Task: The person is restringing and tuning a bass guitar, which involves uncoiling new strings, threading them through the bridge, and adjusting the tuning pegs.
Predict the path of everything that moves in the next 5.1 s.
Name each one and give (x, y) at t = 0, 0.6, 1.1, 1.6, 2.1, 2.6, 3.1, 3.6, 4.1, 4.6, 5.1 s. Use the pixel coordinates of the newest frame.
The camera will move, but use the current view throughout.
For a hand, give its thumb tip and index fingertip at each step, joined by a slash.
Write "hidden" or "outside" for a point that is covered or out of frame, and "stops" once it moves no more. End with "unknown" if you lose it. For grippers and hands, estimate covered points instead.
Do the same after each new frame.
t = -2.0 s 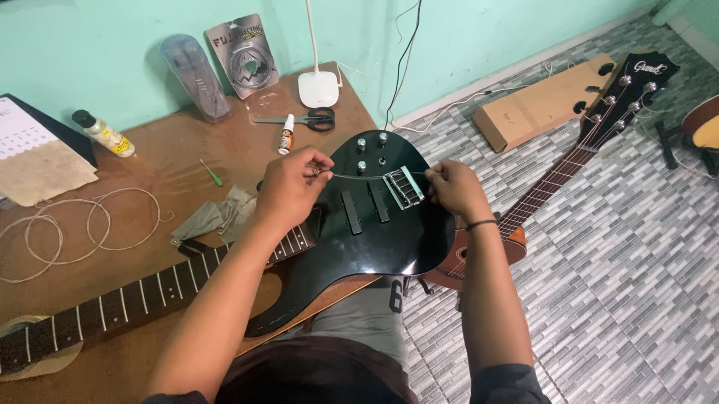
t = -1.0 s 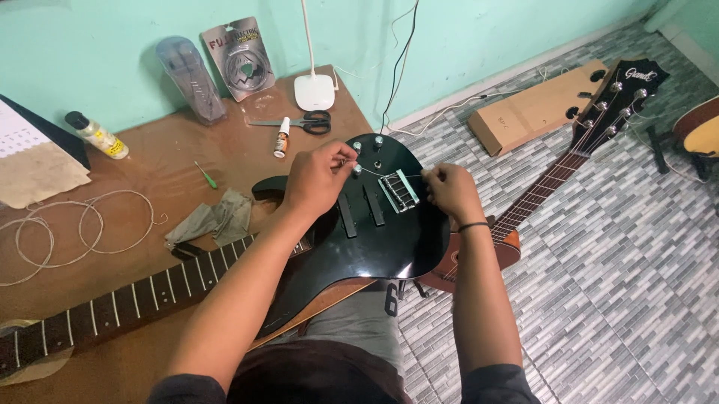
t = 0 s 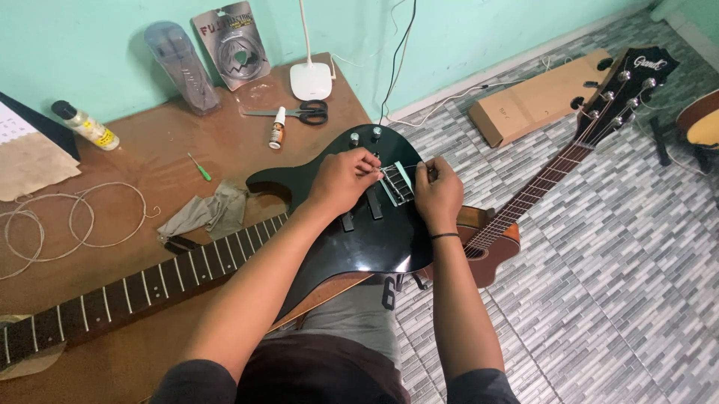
thin metal guitar string: (395, 168) (393, 170) (390, 176) (380, 173) (381, 178) (377, 165) (380, 171) (383, 172) (378, 173) (372, 179) (374, 178)
left hand: (376, 175)/(377, 165) (376, 183)/(365, 184) (377, 191)/(377, 188) (373, 181)/(369, 190) (374, 180)/(374, 186) (362, 164)/(365, 174) (365, 176)/(375, 159) (377, 173)/(381, 168) (372, 176)/(372, 184) (363, 190)/(356, 197) (363, 181)/(366, 182)
right hand: (423, 167)/(423, 173) (419, 167)/(423, 172) (406, 161)/(411, 170) (394, 164)/(400, 163) (382, 178)/(381, 175) (383, 170)/(386, 176) (385, 173)/(385, 174) stops

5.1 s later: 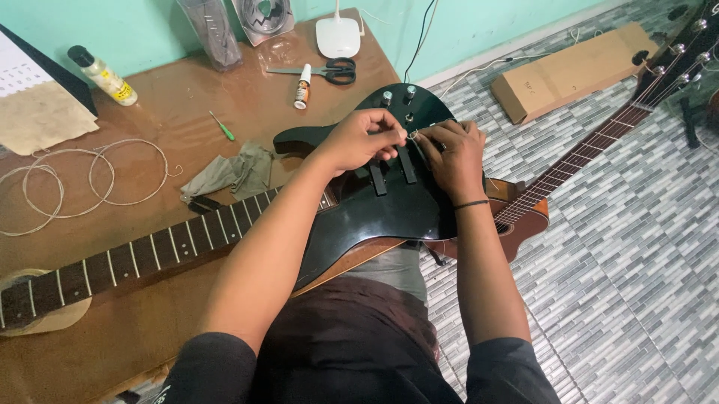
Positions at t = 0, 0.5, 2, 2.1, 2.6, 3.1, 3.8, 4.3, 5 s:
left hand: (401, 137)/(404, 138) (411, 136)/(408, 136) (414, 132)/(413, 129) (411, 134)/(408, 128) (412, 121)/(415, 123) (412, 135)/(410, 132) (394, 118)/(395, 123) (379, 117)/(380, 120) (405, 146)/(402, 149)
right hand: (419, 136)/(417, 135) (420, 135)/(418, 135) (421, 135)/(420, 134) (420, 134)/(419, 134) (422, 133)/(418, 131) (422, 130)/(420, 132) (422, 128)/(420, 130) (415, 133)/(415, 133) (420, 136)/(424, 121)

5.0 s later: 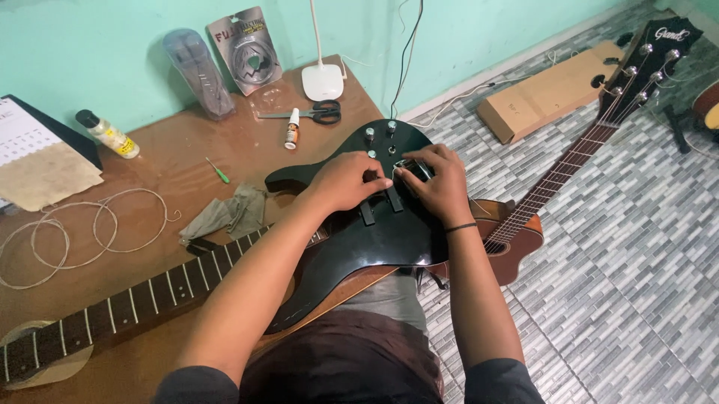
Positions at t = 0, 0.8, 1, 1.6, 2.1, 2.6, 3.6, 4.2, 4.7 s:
thin metal guitar string: (398, 165) (431, 160) (431, 159) (428, 156) (434, 157) (422, 160) (440, 150) (428, 152) (425, 154)
left hand: (386, 179)/(385, 181) (401, 151)/(394, 161) (404, 150)/(399, 161) (412, 162)/(408, 166) (412, 160)/(407, 166) (415, 158)/(416, 161) (413, 154)/(418, 162) (419, 178)/(423, 160) (414, 177)/(416, 159)
right hand: (402, 167)/(405, 153) (454, 167)/(456, 170) (441, 161)/(446, 163) (441, 148)/(445, 156) (455, 146)/(457, 155) (426, 155)/(431, 170) (445, 151)/(453, 169) (427, 149)/(437, 166) (427, 154)/(427, 167)

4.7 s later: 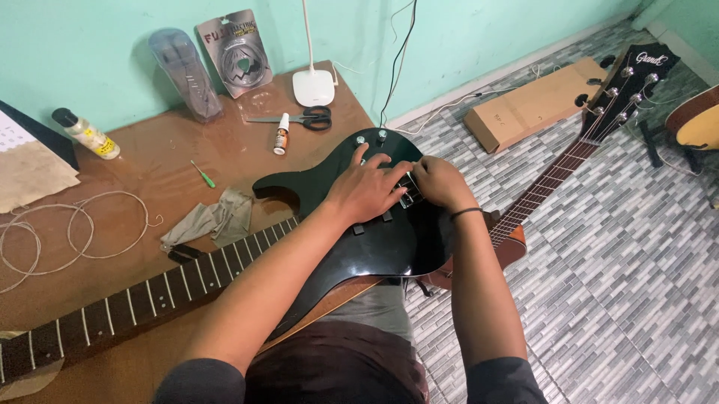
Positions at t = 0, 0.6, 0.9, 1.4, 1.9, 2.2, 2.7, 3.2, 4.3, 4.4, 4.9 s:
thin metal guitar string: (415, 166) (419, 165) (430, 164) (406, 175) (281, 214) (306, 271) (377, 236) (196, 384) (241, 338) (234, 347) outside
left hand: (403, 190)/(406, 172) (413, 194)/(417, 171) (410, 196)/(422, 168) (398, 172)/(396, 186) (261, 206)/(269, 210) (263, 307)/(321, 313) outside outside (180, 349)/(174, 339) (162, 345)/(152, 348) (205, 344)/(201, 336)
right hand: (416, 166)/(416, 179) (415, 165)/(418, 175) (432, 158)/(430, 168) (413, 171)/(412, 186) (295, 239)/(289, 250) (275, 239)/(270, 261) (388, 257)/(385, 277) (376, 234)/(388, 251) (253, 296)/(263, 263) (262, 282)/(286, 251) (295, 254)/(282, 211)

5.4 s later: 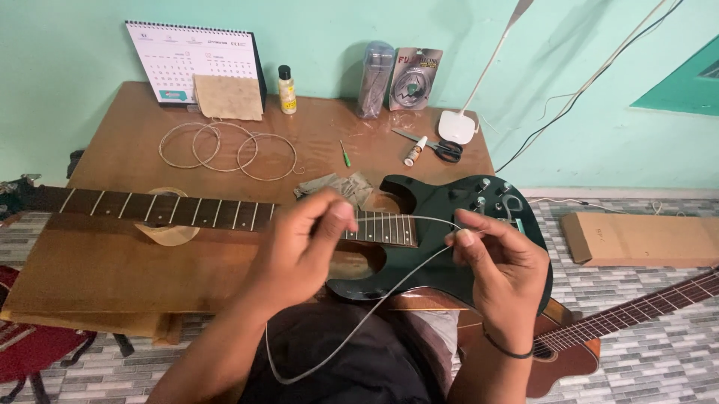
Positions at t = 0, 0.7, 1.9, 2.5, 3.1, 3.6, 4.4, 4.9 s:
thin metal guitar string: (371, 311) (393, 323) (434, 197) (426, 173) (431, 276) (392, 262) (435, 237) (406, 276)
left hand: (345, 209)/(352, 233) (337, 210)/(327, 168) (414, 238)/(392, 218) (431, 310)/(432, 289) (349, 220)/(344, 215) (373, 242)/(373, 229) (389, 235)/(393, 235) (395, 238)/(399, 240)
right hand: (462, 232)/(462, 216) (459, 238)/(463, 204) (463, 228)/(474, 229) (466, 220)/(481, 218) (527, 209)/(532, 216) (481, 224)/(482, 206) (454, 224)/(447, 218) (433, 268)/(420, 259)

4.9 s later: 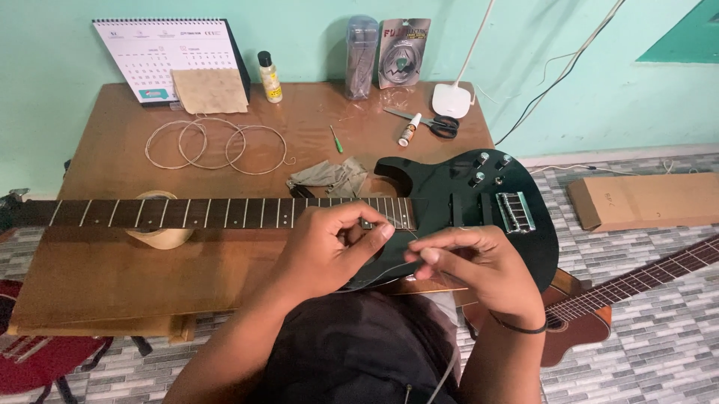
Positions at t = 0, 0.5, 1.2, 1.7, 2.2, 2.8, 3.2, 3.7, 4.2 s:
thin metal guitar string: (399, 265) (427, 281) (419, 296) (399, 277) (395, 298) (386, 288) (373, 210) (397, 178) (381, 232)
left hand: (384, 227)/(389, 228) (398, 235)/(371, 251) (412, 270)/(405, 271) (384, 260)/(383, 262) (373, 229)/(379, 229) (347, 203)/(361, 199) (299, 179)/(314, 164) (277, 171)/(297, 195) (351, 207)/(347, 246)
right hand: (427, 254)/(413, 246) (416, 270)/(390, 261) (402, 266)/(391, 256) (405, 259)/(390, 243) (419, 232)/(409, 221) (414, 235)/(409, 226) (416, 242)/(407, 233) (438, 230)/(443, 219) (403, 228)/(400, 250)

